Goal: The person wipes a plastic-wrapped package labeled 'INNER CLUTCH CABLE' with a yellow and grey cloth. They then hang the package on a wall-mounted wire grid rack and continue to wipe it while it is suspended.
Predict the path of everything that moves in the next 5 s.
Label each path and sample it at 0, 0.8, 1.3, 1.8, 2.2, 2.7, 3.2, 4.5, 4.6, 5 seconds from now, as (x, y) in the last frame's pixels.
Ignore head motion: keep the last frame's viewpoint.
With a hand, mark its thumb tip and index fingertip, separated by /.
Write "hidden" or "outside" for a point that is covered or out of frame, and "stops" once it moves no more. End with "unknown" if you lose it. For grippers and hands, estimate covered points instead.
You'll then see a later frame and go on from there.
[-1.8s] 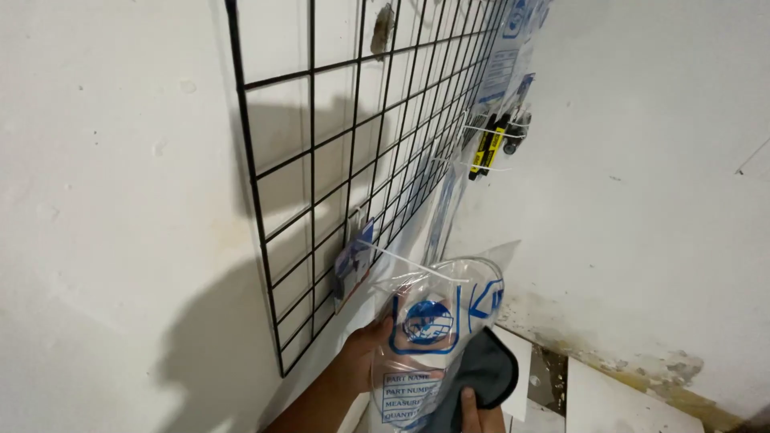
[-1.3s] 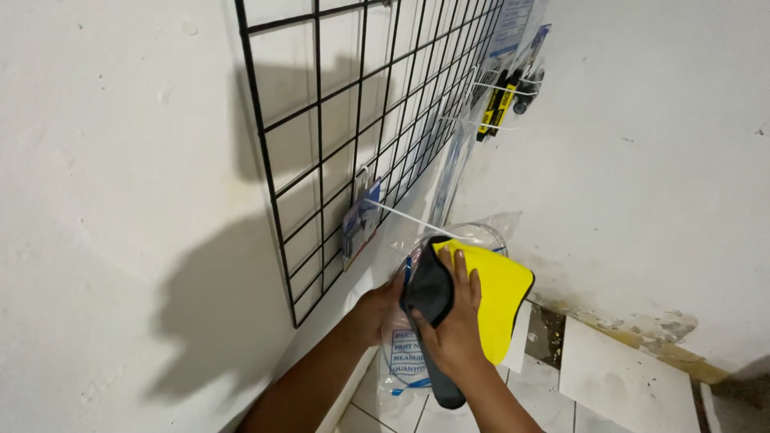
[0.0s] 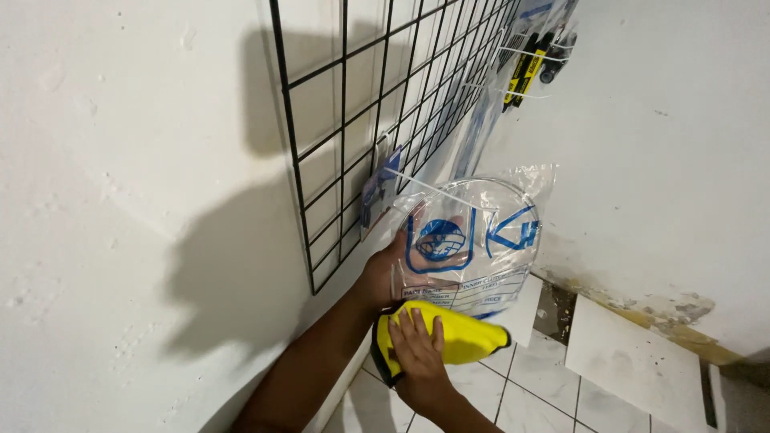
clear plastic clutch cable package with blue print: (467, 247) (461, 248) (458, 245) (457, 242) (458, 249) (462, 252) (462, 251) (471, 256) (471, 252) (457, 271)
yellow and grey cloth: (436, 337) (420, 347) (424, 350) (429, 348) (473, 322) (485, 330) (494, 322) (457, 311) (446, 317) (476, 314)
left hand: (404, 232)/(431, 218) (402, 232)/(435, 223) (401, 231)/(434, 221) (400, 230)/(433, 215) (398, 231)/(423, 224) (400, 232)/(427, 225) (403, 232)/(430, 227) (404, 246)/(431, 251) (403, 241)/(427, 251) (402, 242)/(433, 233)
right hand: (398, 363)/(393, 320) (402, 365)/(406, 324) (411, 363)/(407, 326) (424, 354)/(415, 321) (453, 341)/(446, 313) (460, 347)/(460, 318) (473, 336)/(483, 298) (424, 310)/(434, 269) (419, 328)/(418, 280) (460, 301)/(473, 269)

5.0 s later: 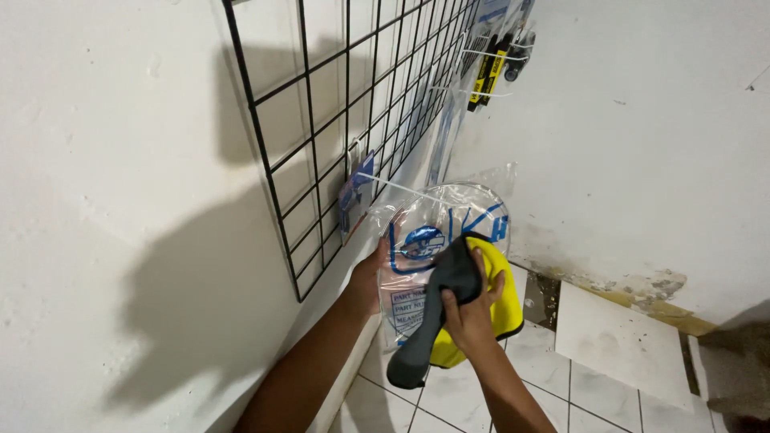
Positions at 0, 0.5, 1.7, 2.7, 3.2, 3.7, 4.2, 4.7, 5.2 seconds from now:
clear plastic clutch cable package with blue print: (438, 262) (440, 264) (439, 270) (442, 253) (439, 255) (439, 253) (453, 251) (445, 267) (436, 271)
yellow and grey cloth: (461, 303) (469, 294) (479, 298) (420, 354) (438, 346) (415, 368) (445, 363) (458, 352) (447, 367)
left hand: (382, 239)/(413, 227) (374, 232)/(401, 215) (390, 245)/(413, 235) (380, 233)/(402, 215) (376, 236)/(397, 211) (380, 239)/(395, 212) (391, 243)/(406, 214) (380, 264)/(396, 235) (369, 266)/(387, 239)
right hand: (444, 292)/(454, 259) (464, 289)/(469, 271) (474, 292)/(476, 271) (401, 365)/(403, 326) (442, 347)/(447, 310) (425, 369)/(429, 329) (445, 372)/(442, 328) (469, 346)/(477, 310) (452, 365)/(464, 329)

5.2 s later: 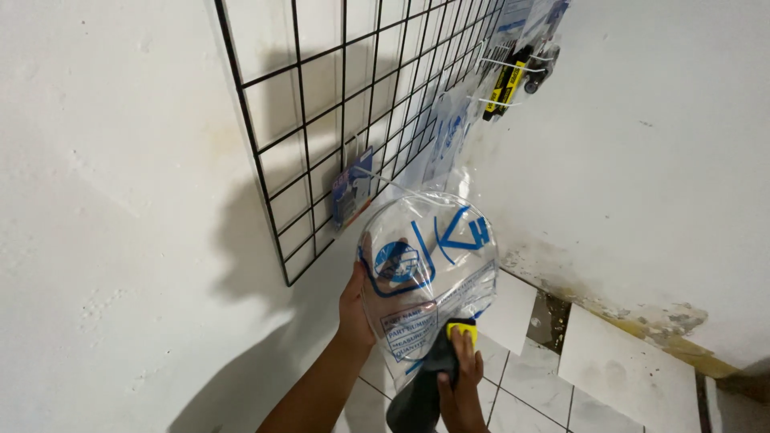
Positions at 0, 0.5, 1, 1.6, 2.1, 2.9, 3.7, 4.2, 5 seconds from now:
clear plastic clutch cable package with blue print: (426, 274) (434, 313) (446, 321) (436, 324) (439, 313) (430, 299) (396, 320) (397, 325) (386, 337)
yellow and grey cloth: (433, 373) (505, 314) (502, 349) (519, 337) (530, 312) (538, 291) (457, 279) (491, 302) (451, 316)
left hand: (360, 264)/(381, 238) (372, 283)/(398, 259) (383, 295)/(402, 280) (377, 301)/(391, 285) (391, 288)/(404, 273) (389, 280)/(401, 263) (392, 297)/(402, 295) (385, 305)/(417, 286) (379, 316)/(396, 283)
right hand: (438, 371)/(454, 336) (507, 306)/(506, 281) (528, 311)/(517, 308) (571, 323)/(538, 306) (539, 289)/(552, 284) (573, 262)/(578, 263) (428, 302)/(408, 291) (479, 298)/(478, 272) (448, 294)/(450, 290)

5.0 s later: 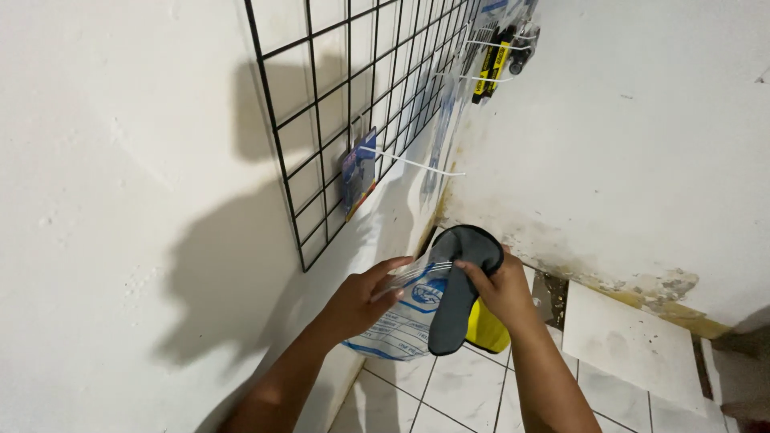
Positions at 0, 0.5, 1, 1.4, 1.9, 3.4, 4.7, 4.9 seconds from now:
clear plastic clutch cable package with blue print: (407, 310) (386, 321) (395, 307) (389, 315) (384, 316) (389, 306) (401, 251) (386, 271)
yellow and grey cloth: (467, 286) (444, 294) (458, 300) (445, 304) (439, 298) (445, 270) (482, 255) (429, 269)
left hand: (400, 289)/(413, 258) (425, 258)/(427, 254) (419, 255)/(420, 251) (425, 261)/(425, 261) (423, 262)/(422, 261) (432, 238)/(431, 236) (401, 220)/(402, 219) (415, 231)/(417, 226)
right hand: (462, 265)/(463, 262) (442, 279)/(446, 278) (450, 276)/(470, 292) (440, 283)/(457, 295) (436, 282)/(451, 288) (437, 254)/(452, 262) (510, 267)/(503, 243) (437, 283)/(427, 266)

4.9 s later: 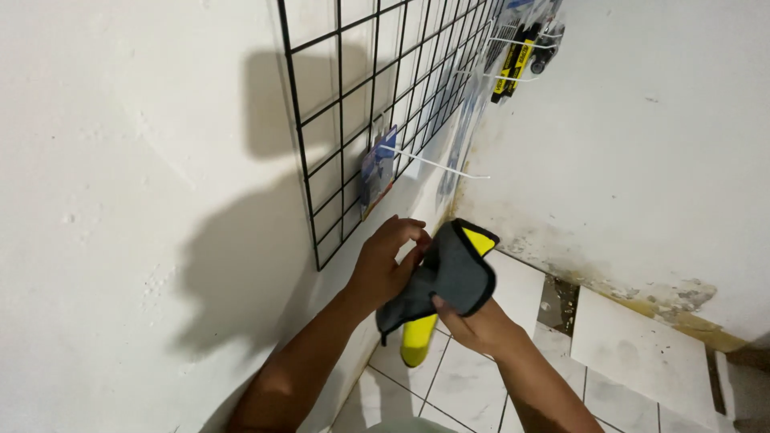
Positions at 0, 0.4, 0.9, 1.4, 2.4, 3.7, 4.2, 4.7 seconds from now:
clear plastic clutch cable package with blue print: (395, 283) (362, 324) (403, 291) (418, 284) (428, 282) (399, 327) (416, 307) (432, 288)
yellow and grey cloth: (439, 283) (426, 281) (458, 284) (491, 285) (496, 292) (459, 302) (461, 293) (489, 295)
left hand: (426, 244)/(428, 239) (422, 248)/(422, 249) (421, 239)/(422, 238) (404, 229)/(405, 228) (387, 222)/(391, 224) (458, 266)/(462, 266) (464, 261)/(466, 262) (434, 236)/(440, 235)
right hand: (447, 297)/(437, 279) (433, 272)/(445, 256) (468, 266)/(475, 268) (508, 273)/(510, 258) (530, 260)/(527, 250) (466, 296)/(468, 278) (463, 287)/(465, 272) (496, 280)/(500, 268)

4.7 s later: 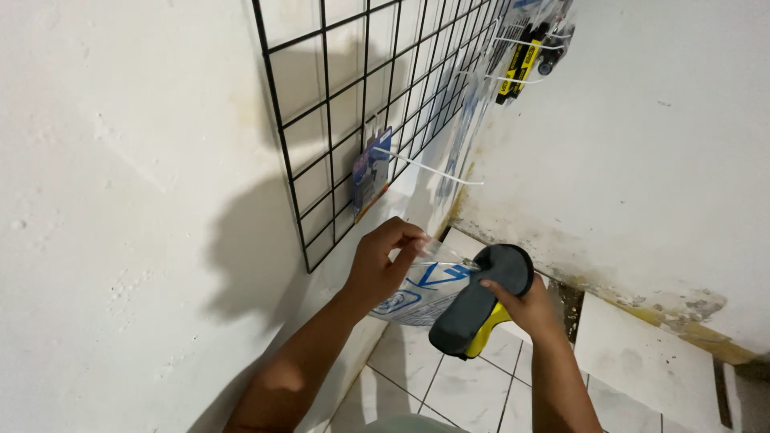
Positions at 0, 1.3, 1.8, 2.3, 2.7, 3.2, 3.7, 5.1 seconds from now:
clear plastic clutch cable package with blue print: (421, 292) (440, 320) (437, 306) (421, 300) (416, 304) (432, 297) (437, 305) (417, 309)
yellow and grey cloth: (481, 301) (505, 328) (496, 306) (474, 305) (452, 318) (520, 302) (501, 303) (480, 306)
left hand: (422, 242)/(427, 240) (433, 285)/(437, 285) (417, 283)/(428, 279) (411, 286)/(417, 280) (409, 291)/(419, 281) (401, 280)/(408, 274) (415, 288)/(420, 281) (438, 255)/(443, 255)
right hand: (489, 286)/(493, 274) (517, 301)/(533, 283) (502, 292)/(520, 268) (465, 296)/(478, 261) (467, 297)/(463, 280) (539, 280)/(543, 272) (498, 280)/(498, 280) (484, 284)/(488, 288)

